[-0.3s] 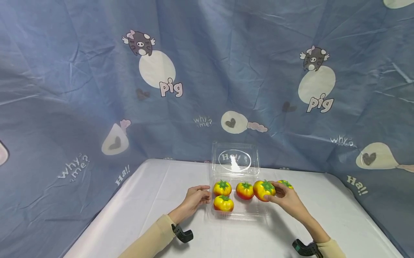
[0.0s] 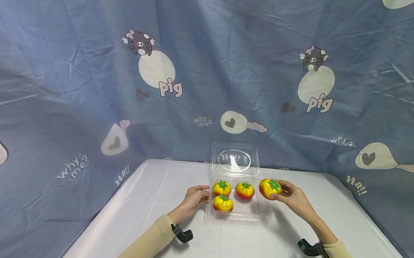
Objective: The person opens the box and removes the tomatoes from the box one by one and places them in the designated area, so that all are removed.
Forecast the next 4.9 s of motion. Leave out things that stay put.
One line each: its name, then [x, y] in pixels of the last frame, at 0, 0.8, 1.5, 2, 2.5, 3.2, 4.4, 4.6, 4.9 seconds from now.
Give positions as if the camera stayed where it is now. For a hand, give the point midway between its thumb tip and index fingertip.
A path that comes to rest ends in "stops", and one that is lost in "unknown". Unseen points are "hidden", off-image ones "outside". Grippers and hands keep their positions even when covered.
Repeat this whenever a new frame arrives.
yellow-red toy tomato: [270, 189] [281, 191] [287, 195] [289, 197] [288, 199] stops
right hand: [269, 188] [279, 189] [286, 194] [288, 196] [287, 198] stops

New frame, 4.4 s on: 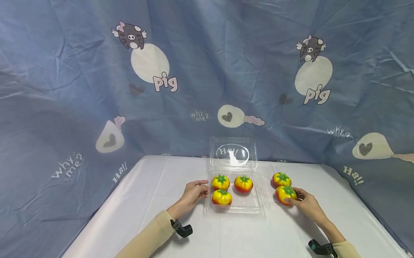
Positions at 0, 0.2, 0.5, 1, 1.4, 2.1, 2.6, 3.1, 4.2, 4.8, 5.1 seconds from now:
right hand: [284, 194] [284, 194] [284, 193] [285, 192] [286, 190] [290, 184] unknown

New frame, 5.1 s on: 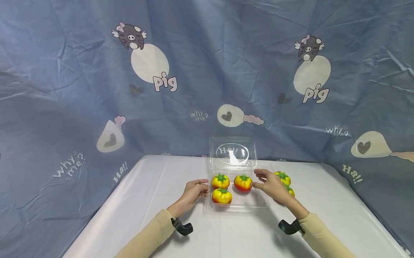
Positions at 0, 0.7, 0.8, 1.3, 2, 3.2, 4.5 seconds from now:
right hand: [249, 177] [244, 179] [244, 178] [243, 179] [240, 180] stops

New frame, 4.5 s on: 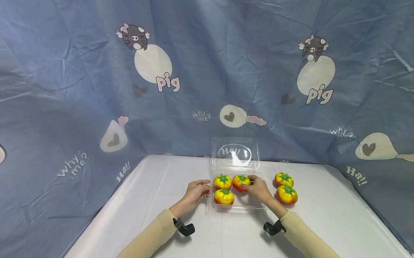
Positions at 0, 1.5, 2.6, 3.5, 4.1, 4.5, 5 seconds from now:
yellow-red toy tomato: [241, 183] [245, 182] [252, 185] [262, 188] [271, 193] [277, 196] [282, 201]
right hand: [240, 181] [245, 180] [251, 183] [262, 186] [269, 191] [276, 194] [281, 199]

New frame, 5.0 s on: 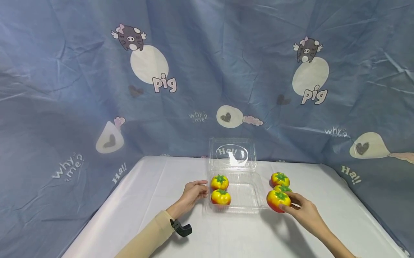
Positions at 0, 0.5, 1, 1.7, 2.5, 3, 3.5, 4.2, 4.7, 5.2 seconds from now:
yellow-red toy tomato: [278, 201] [284, 205] [287, 210] stops
right hand: [277, 199] [283, 203] [287, 207] [287, 209] [288, 209] [288, 209] [287, 208] [292, 205] [292, 198] [286, 192]

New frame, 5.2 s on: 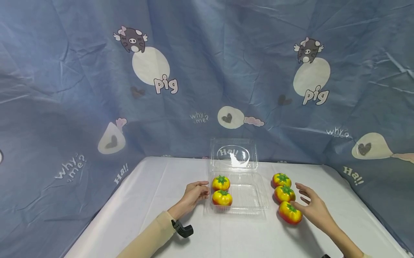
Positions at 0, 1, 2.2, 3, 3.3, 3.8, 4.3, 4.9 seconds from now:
right hand: [288, 193] [259, 187] [231, 188] [224, 193] [223, 195] [221, 196] stops

